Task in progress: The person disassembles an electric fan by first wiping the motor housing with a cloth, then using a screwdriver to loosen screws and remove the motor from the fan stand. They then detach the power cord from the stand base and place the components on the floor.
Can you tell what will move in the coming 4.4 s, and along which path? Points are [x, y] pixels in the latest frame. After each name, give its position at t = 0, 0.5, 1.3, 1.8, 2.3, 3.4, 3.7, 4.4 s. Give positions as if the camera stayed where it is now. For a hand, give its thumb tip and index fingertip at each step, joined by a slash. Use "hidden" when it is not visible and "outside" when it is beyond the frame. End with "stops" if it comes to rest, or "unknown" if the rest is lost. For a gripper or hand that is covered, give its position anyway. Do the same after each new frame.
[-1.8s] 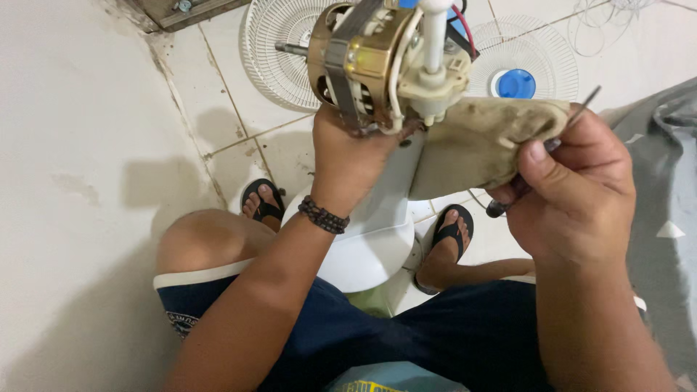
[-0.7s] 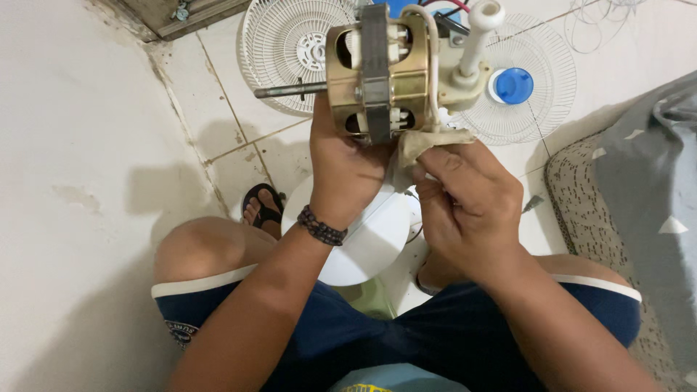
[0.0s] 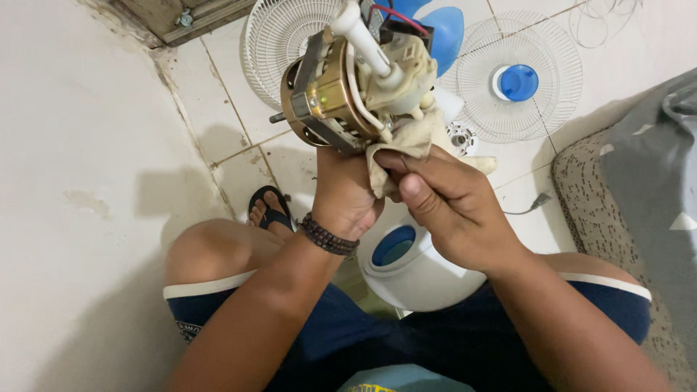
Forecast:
fan motor on white stand: [351, 85] [351, 90] [356, 91] [379, 91] [350, 95] [404, 113] [401, 112] [410, 110]
beige cloth: [408, 144] [403, 154] [411, 168] [408, 173] [445, 155] [427, 179] [421, 181] [422, 186]
left hand: [396, 139]/[379, 108] [391, 140]/[379, 110] [393, 148]/[378, 116] [399, 157]/[401, 140] [398, 158]/[387, 127] [409, 148]/[361, 103] [410, 139]/[360, 101] [419, 133]/[361, 88]
right hand: [402, 182]/[378, 158] [408, 189]/[417, 152] [426, 186]/[418, 167] [427, 177]/[423, 160] [407, 189]/[405, 174] [438, 194]/[438, 199] [434, 198]/[428, 173] [465, 199]/[442, 179]

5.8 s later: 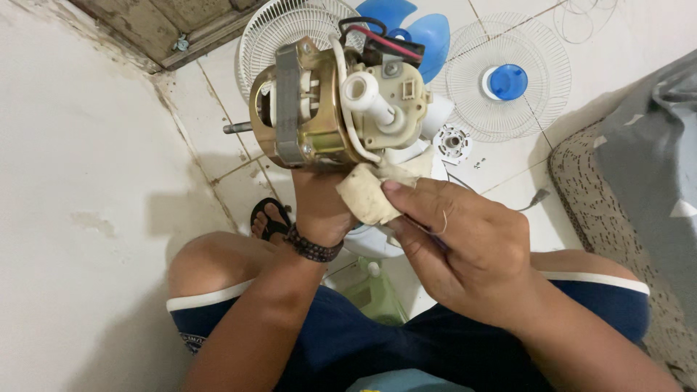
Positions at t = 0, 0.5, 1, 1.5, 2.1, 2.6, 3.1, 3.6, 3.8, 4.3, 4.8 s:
fan motor on white stand: [327, 107] [359, 111] [372, 124] [347, 116] [378, 139] [394, 153] [409, 175] [423, 197] [427, 201] [436, 205] [419, 183]
beige cloth: [376, 191] [365, 171] [388, 181] [380, 204] [411, 224] [511, 223] [579, 99] [503, 190] [494, 199] [528, 202] [614, 171]
dark-handled screwdriver: hidden hidden hidden hidden hidden [657, 244] [670, 193] hidden hidden hidden hidden
left hand: [368, 162]/[355, 136] [372, 151]/[365, 134] [385, 152]/[327, 106] [326, 158]/[351, 147] [378, 148]/[348, 107] [348, 120]/[359, 114] [414, 185]/[415, 139] [418, 222]/[427, 162] [416, 227]/[429, 161] [416, 228]/[430, 171] [408, 211]/[415, 159]
right hand: [401, 220]/[396, 189] [386, 208]/[383, 166] [426, 206]/[405, 178] [421, 227]/[398, 194] [450, 244]/[423, 221] [638, 216]/[606, 227] outside/[676, 132] [553, 199]/[524, 184] [521, 224]/[512, 189] [563, 209]/[550, 195] outside

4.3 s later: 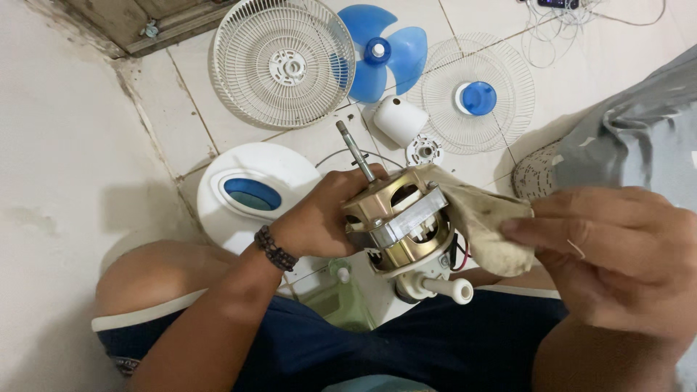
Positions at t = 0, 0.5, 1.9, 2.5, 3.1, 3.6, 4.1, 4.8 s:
fan motor on white stand: [403, 223] [387, 199] [400, 228] [400, 218] stops
beige cloth: [490, 226] [569, 201] [461, 257] [442, 240] [444, 242] [454, 230] [445, 236] [463, 240]
dark-handled screwdriver: hidden hidden hidden [500, 234] [508, 237] [515, 239] hidden hidden
left hand: [383, 245]/[399, 189] [376, 227]/[384, 175] [383, 250]/[402, 199] [391, 230]/[397, 188] [375, 221]/[368, 207] [389, 228]/[384, 192] stops
right hand: [522, 235]/[510, 222] [686, 205]/[654, 201] [488, 247]/[469, 246] [473, 245]/[460, 230] [491, 255]/[465, 239] [496, 250]/[471, 231] [463, 246]/[468, 245] [500, 237]/[485, 226]

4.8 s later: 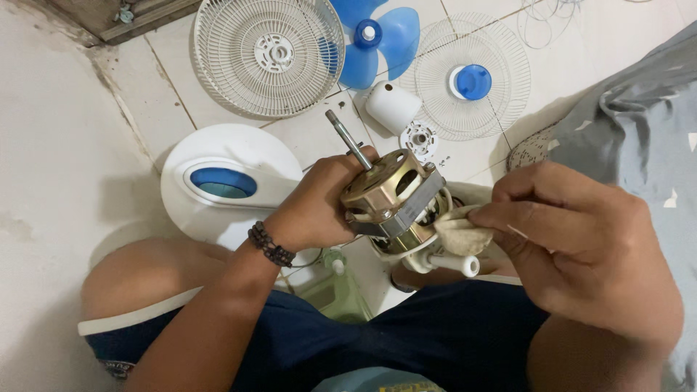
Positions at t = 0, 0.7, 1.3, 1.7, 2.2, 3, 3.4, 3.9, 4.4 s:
fan motor on white stand: [394, 204] [394, 206] [392, 210] [391, 205] [390, 212] [382, 223] [390, 223] [402, 231] [397, 217]
beige cloth: [463, 229] [456, 218] [469, 207] [469, 198] [480, 207] [468, 205] [481, 187] [479, 186] [454, 191]
dark-handled screwdriver: hidden hidden hidden hidden hidden hidden [561, 195] [521, 211] [482, 227]
left hand: [387, 219]/[378, 182] [393, 223]/[377, 183] [388, 227]/[384, 184] [384, 219]/[375, 175] [388, 228]/[378, 184] [375, 244]/[393, 177] [387, 234]/[393, 176] [374, 213]/[385, 190] [364, 209]/[369, 186]
right hand: [501, 225]/[486, 214] [508, 216]/[474, 202] [517, 208]/[492, 195] [518, 203]/[492, 184] [527, 203]/[504, 191] [508, 213]/[488, 199] [518, 177]/[508, 158] [517, 207]/[515, 189] [447, 237]/[457, 199]

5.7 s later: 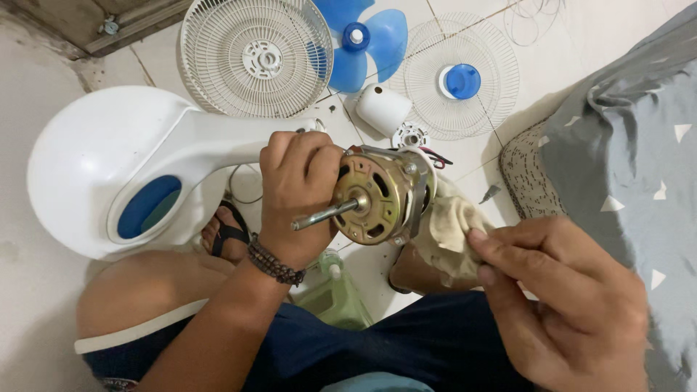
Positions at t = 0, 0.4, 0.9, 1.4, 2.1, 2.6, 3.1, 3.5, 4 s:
fan motor on white stand: [379, 196] [383, 202] [381, 204] [378, 197] [370, 191] [386, 211] [390, 223] stops
beige cloth: [449, 231] [435, 223] [433, 226] [434, 228] [524, 178] [442, 218] [438, 212] [436, 210] [460, 210]
left hand: [352, 170]/[342, 160] [355, 177]/[347, 171] [352, 173]/[350, 170] [350, 175]/[341, 167] [349, 184]/[337, 160] [352, 200]/[357, 185] [357, 206]/[366, 191] [352, 205]/[361, 194] [354, 203]/[360, 193]
right hand: [490, 264]/[481, 240] [463, 256]/[451, 227] [479, 255]/[453, 226] [473, 263]/[448, 237] [620, 168]/[608, 144] [467, 261]/[462, 229] [477, 258]/[437, 240] [500, 234]/[462, 228] [514, 227]/[476, 205]

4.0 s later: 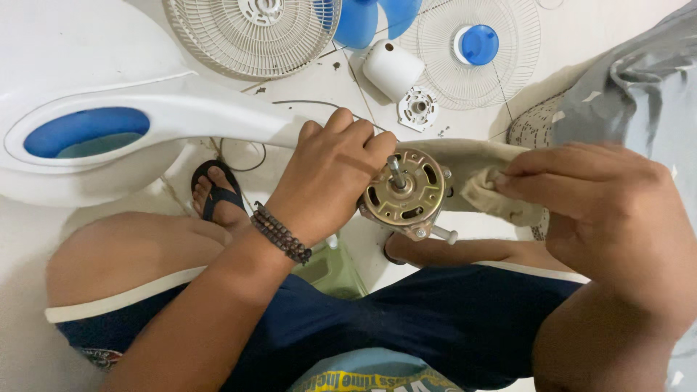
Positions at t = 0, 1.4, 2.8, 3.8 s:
fan motor on white stand: [405, 191] [383, 37] [317, 30] outside
beige cloth: [490, 183] [380, 157] [324, 76] hidden
left hand: [369, 167]/[377, 157] [351, 64]/[309, 29] [346, 63]/[316, 42] [321, 58]/[244, 10]
right hand: [549, 205]/[511, 179] [388, 174]/[403, 160] [351, 32]/outside [323, 154]/[345, 72]

